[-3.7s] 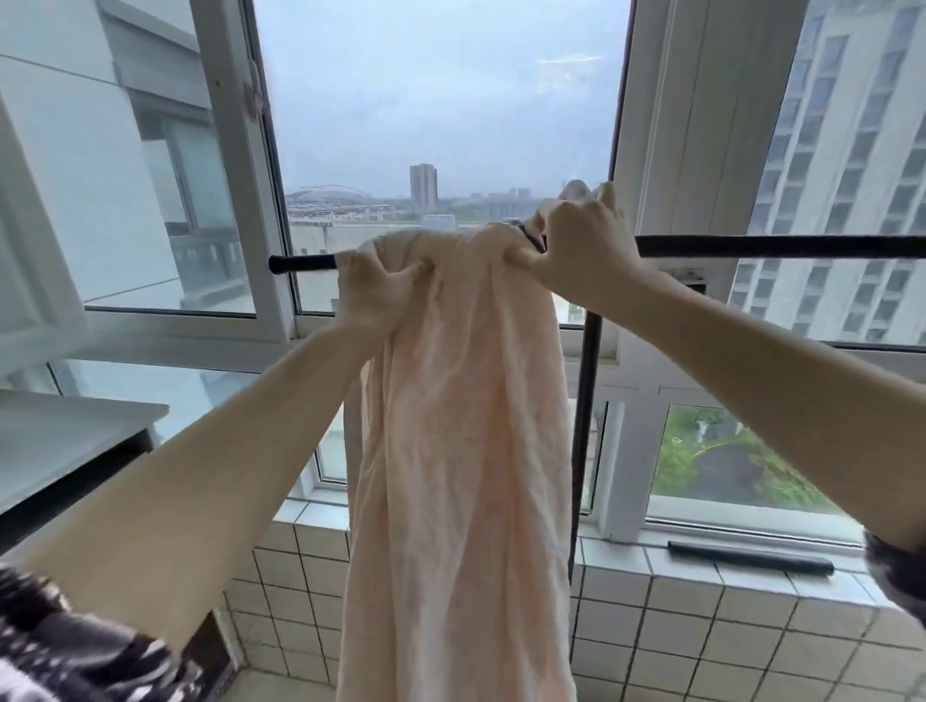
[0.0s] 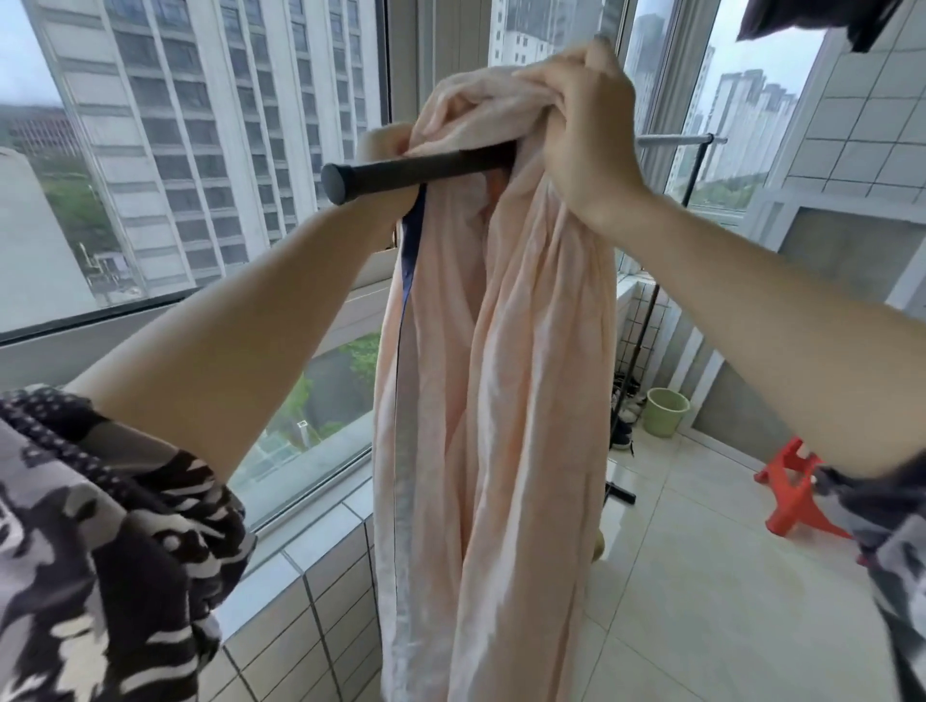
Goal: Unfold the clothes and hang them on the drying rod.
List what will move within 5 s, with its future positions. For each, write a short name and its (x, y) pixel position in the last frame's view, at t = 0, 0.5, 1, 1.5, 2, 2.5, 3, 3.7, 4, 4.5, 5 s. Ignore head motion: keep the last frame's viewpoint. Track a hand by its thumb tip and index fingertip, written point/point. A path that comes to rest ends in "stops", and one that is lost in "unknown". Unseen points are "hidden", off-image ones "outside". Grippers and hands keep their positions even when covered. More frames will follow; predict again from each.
peach sheet with navy trim: (495, 398) (493, 402) (509, 358) (533, 321) (546, 327) (571, 327) (561, 335) (532, 384) (572, 398) (539, 378) (515, 383)
right hand: (558, 98)/(525, 77) (497, 182)/(495, 144) (497, 178)/(499, 141) (556, 92)/(541, 97) (567, 111)/(561, 88) (524, 112)/(502, 116) (511, 81)/(507, 90) (447, 310)/(415, 316) (425, 288)/(408, 271) (427, 535)/(454, 523) (423, 473)/(439, 500)

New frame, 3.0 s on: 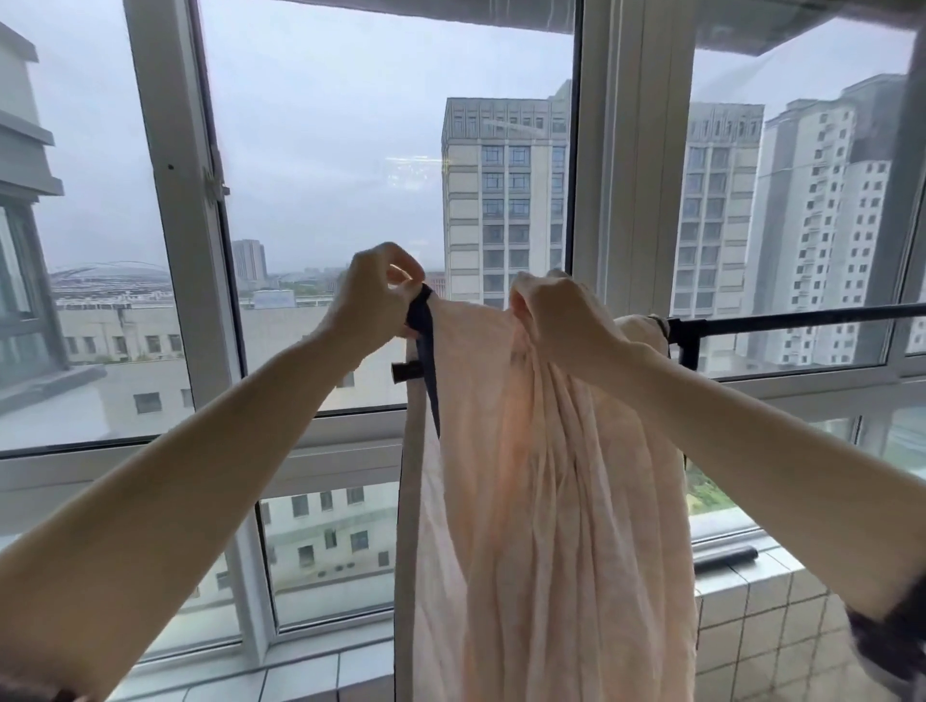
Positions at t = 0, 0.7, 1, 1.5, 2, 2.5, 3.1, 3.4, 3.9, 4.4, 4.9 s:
peach sheet with navy trim: (547, 507) (546, 552) (541, 573) (549, 547) (540, 546) (518, 578) (559, 574) (544, 535) (547, 501) (544, 494) (579, 486)
left hand: (417, 281)/(422, 275) (463, 537)/(460, 537) (396, 507)/(384, 530) outside outside outside (375, 538)/(375, 519) (374, 438)/(377, 420) (378, 373)/(404, 373) (417, 366)/(414, 367) (438, 360)/(443, 363)
right hand: (527, 305)/(523, 311) (462, 458)/(436, 456) (421, 438)/(422, 425) (392, 635)/(404, 633) (413, 583)/(407, 609) (351, 680)/outside (436, 466)/(416, 452) (444, 406)/(436, 364) (477, 332)/(467, 330) (495, 363)/(498, 356) (604, 344)/(591, 329)

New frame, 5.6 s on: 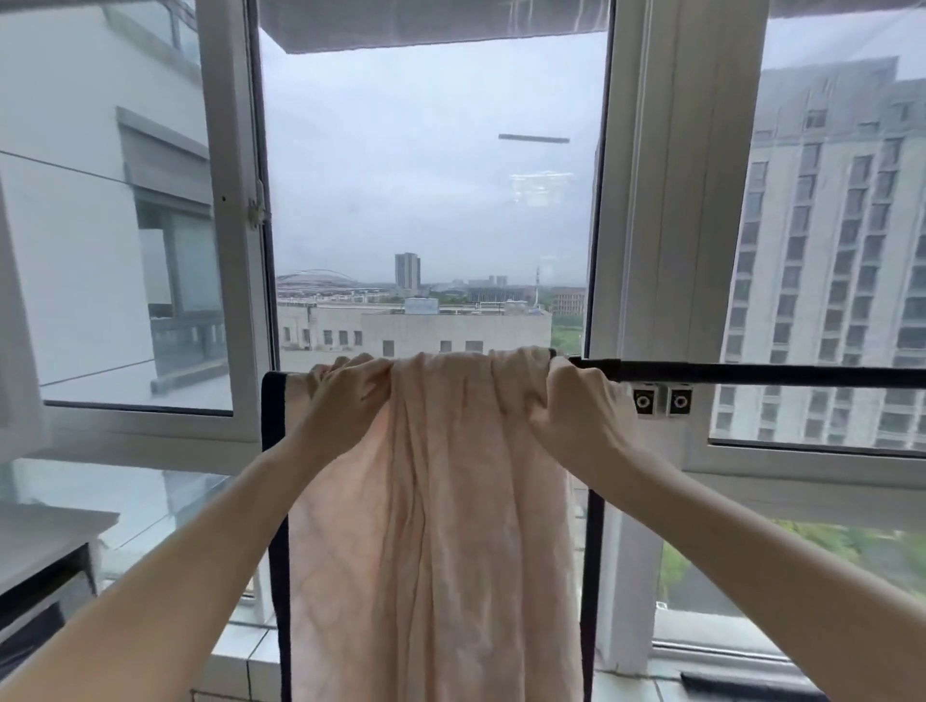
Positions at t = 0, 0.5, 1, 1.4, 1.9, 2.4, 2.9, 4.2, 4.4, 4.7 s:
peach sheet with navy trim: (434, 521) (531, 524) (540, 528) (564, 517) (575, 520) (571, 530) (596, 531) (599, 534) (598, 531) (612, 534)
left hand: (392, 371)/(402, 369) (408, 369)/(412, 372) (409, 365)/(415, 368) (421, 360)/(429, 364) (466, 358)/(464, 358) (462, 358)/(459, 361) (412, 358)/(419, 357) (443, 365)/(447, 366) (440, 365)/(442, 367) (452, 360)/(461, 361)
right hand: (533, 389)/(551, 384) (674, 342)/(692, 339) (532, 354)/(529, 364) (633, 321)/(626, 322) (671, 330)/(650, 320) (630, 343)/(638, 349) (771, 342)/(774, 348) (641, 357)/(638, 361) (736, 356)/(735, 364) (705, 351)/(691, 337)

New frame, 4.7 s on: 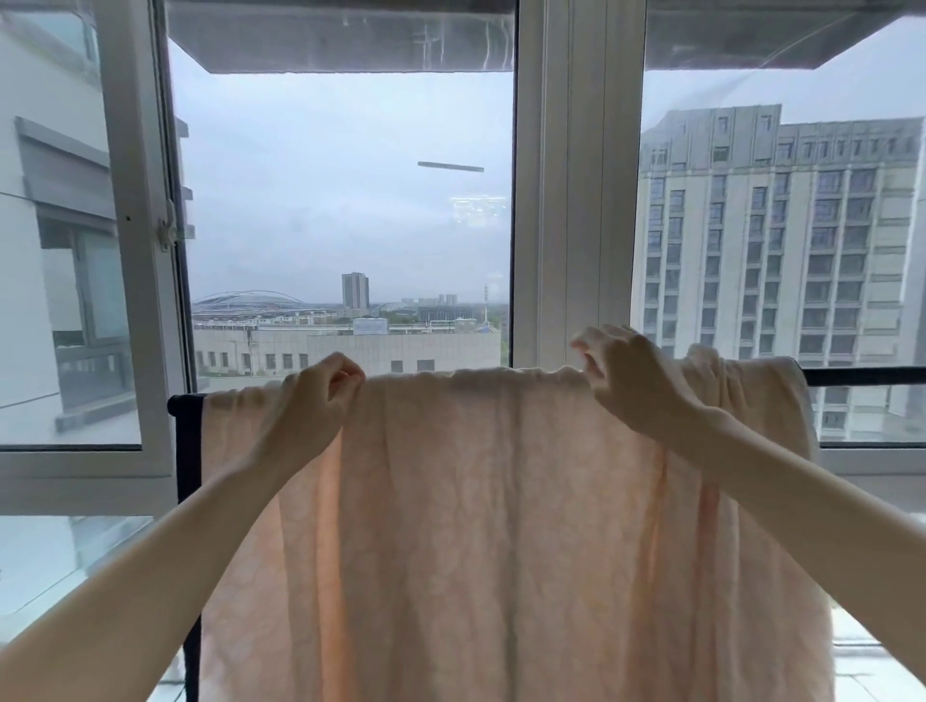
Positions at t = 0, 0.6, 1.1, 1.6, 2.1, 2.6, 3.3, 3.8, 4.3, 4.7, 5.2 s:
peach sheet with navy trim: (503, 536) (526, 529) (516, 534) (524, 535) (533, 539) (527, 537) (523, 541) (519, 537) (528, 531) (623, 538) (658, 524)
left hand: (356, 378)/(366, 379) (352, 388)/(357, 383) (324, 386)/(330, 388) (358, 389)/(366, 380) (334, 393)/(342, 386) (341, 385)/(347, 374) (355, 385)/(352, 388) (335, 383)/(332, 384) (530, 378)/(518, 370) (533, 375)/(518, 366) (681, 373)/(674, 369)
right hand: (586, 361)/(575, 348) (477, 369)/(473, 371) (613, 361)/(613, 371) (430, 403)/(428, 365) (501, 363)/(501, 369) (594, 361)/(591, 372) (499, 360)/(500, 369) (554, 368)/(562, 379) (587, 385)/(591, 380) (695, 401)/(682, 367) (771, 375)/(745, 364)

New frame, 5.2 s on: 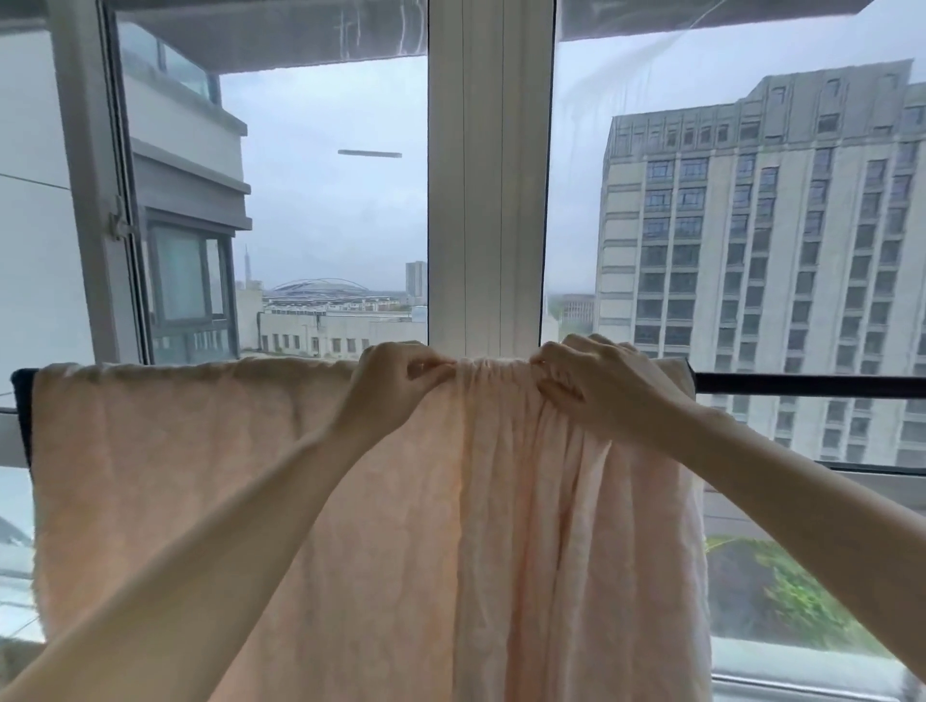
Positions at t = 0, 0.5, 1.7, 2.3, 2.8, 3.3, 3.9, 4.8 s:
peach sheet with navy trim: (376, 528) (391, 528) (424, 519) (517, 542) (645, 575) (637, 564) (698, 557) (762, 563)
left hand: (455, 370)/(454, 366) (474, 369)/(461, 370) (469, 385)/(463, 370) (677, 372)/(666, 364) (731, 380)/(663, 381) (691, 369)/(694, 371) (779, 375)/(745, 371) outside/(899, 358)
right hand: (538, 377)/(536, 364) (481, 374)/(491, 374) (612, 402)/(616, 367) (689, 395)/(671, 357) (824, 391)/(829, 381) (774, 367)/(765, 375) (850, 384)/(834, 372) outside

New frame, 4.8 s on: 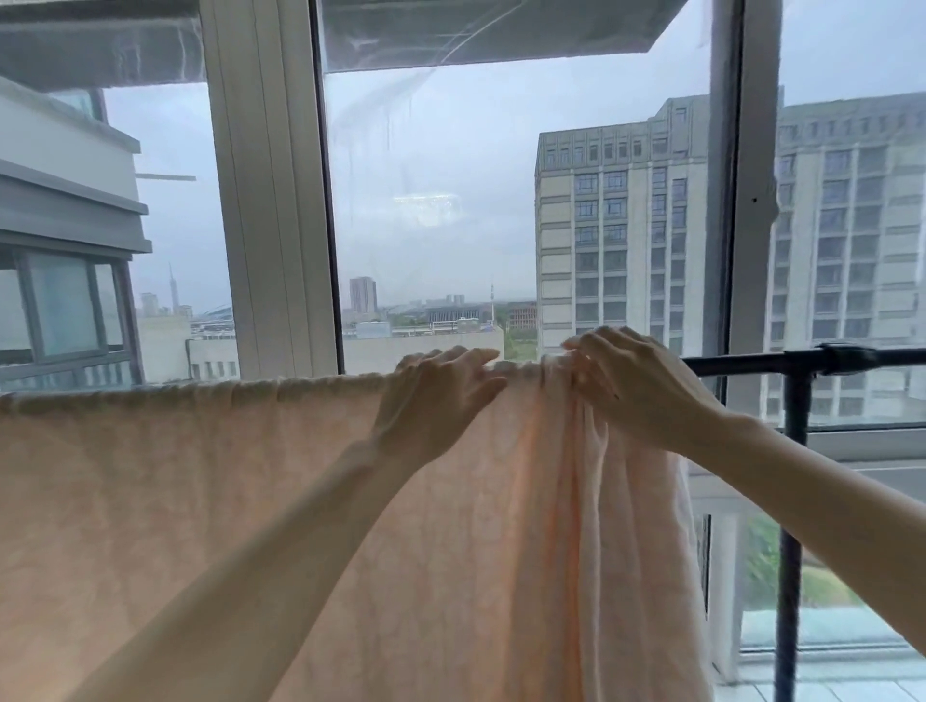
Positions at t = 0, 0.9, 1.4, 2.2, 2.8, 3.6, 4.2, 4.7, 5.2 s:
peach sheet with navy trim: (347, 543) (524, 537) (547, 542) (563, 536) (570, 536) (608, 523) (560, 514) (604, 505) (658, 503)
left hand: (507, 376)/(495, 352) (654, 367)/(622, 360) (616, 370)/(578, 374) (631, 369)/(597, 374) (705, 352)/(695, 363) (820, 351)/(799, 365) (730, 298)/(710, 308) (840, 294)/(835, 317) (892, 338)/(882, 340)
right hand: (570, 370)/(567, 347) (668, 359)/(664, 353) (706, 366)/(715, 352) (799, 349)/(780, 329) (825, 334)/(839, 329) (814, 335)/(817, 333) (759, 289)/(743, 292) (845, 262)/(832, 267) (925, 314)/outside

